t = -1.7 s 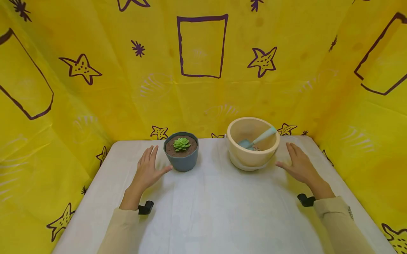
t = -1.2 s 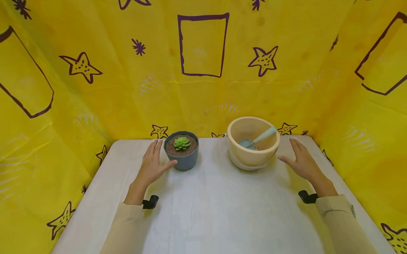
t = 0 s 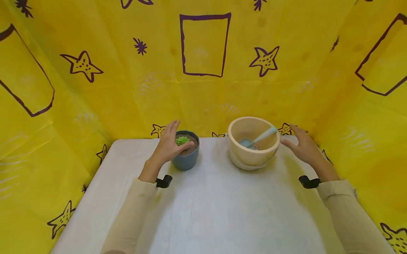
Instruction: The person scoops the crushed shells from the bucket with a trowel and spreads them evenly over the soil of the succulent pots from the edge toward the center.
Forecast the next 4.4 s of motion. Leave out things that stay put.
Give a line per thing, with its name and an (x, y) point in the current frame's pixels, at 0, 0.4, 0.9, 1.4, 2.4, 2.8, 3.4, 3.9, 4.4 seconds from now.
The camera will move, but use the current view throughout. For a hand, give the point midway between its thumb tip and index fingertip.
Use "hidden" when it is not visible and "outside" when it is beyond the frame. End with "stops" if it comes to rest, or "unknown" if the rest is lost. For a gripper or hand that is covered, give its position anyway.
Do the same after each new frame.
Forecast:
left hand: (184, 132) (193, 130) (203, 132) (215, 134) (228, 136) (231, 135) stops
right hand: (284, 132) (282, 131) (277, 128) (275, 127) (272, 128) (272, 128) (271, 127) (264, 123) (257, 123)

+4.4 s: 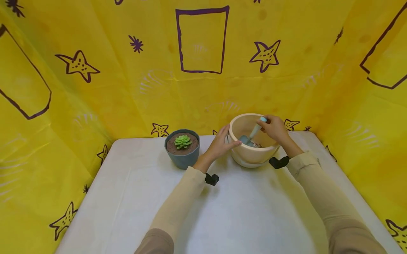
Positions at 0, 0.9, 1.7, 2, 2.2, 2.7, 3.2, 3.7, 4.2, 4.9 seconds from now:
right hand: (258, 121) (262, 115) (258, 121) (256, 126) (255, 127) (259, 123) (266, 119) (260, 117) (259, 120) (258, 121)

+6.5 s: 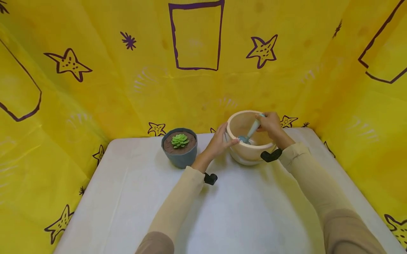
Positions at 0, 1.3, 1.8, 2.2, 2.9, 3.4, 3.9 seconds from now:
light blue trowel: (251, 132) (253, 131) (254, 130) (254, 129) (260, 126) (263, 126) (266, 124)
scoop of crushed shells: hidden (242, 137) (242, 136) (241, 134) (244, 131) (246, 131) (250, 129)
right hand: (256, 117) (265, 114) (267, 113) (270, 112) (278, 111) (282, 110) (288, 109)

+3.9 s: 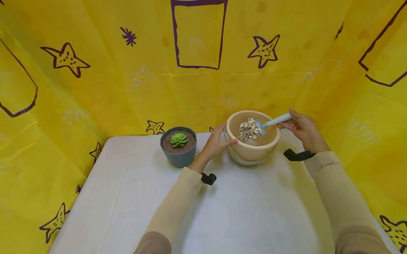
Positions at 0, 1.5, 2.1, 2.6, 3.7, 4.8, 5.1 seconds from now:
light blue trowel: (266, 124) (266, 119) (259, 117) (250, 116) (233, 119) (215, 124) (209, 125)
scoop of crushed shells: (250, 129) (249, 124) (242, 122) (234, 121) (217, 125) (199, 130) (194, 131)
left hand: (230, 131) (224, 130) (217, 130) (209, 130) (189, 129) (165, 138) (163, 142)
right hand: (289, 109) (290, 102) (283, 99) (274, 99) (255, 102) (233, 107) (229, 109)

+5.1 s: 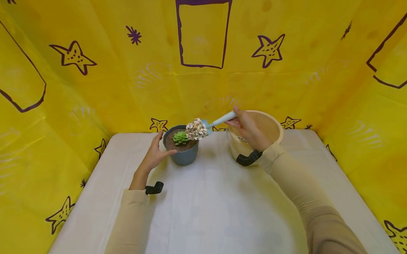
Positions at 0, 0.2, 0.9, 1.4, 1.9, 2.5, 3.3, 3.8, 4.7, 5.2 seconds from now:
light blue trowel: (212, 124) (209, 125) (203, 126) (201, 126) (200, 128) (200, 126) stops
scoop of crushed shells: (196, 130) (194, 131) (188, 131) (186, 131) (186, 133) (186, 132) stops
right hand: (232, 109) (229, 110) (221, 111) (219, 109) (218, 111) (216, 109) (213, 106) (214, 107) (213, 106) (211, 106)

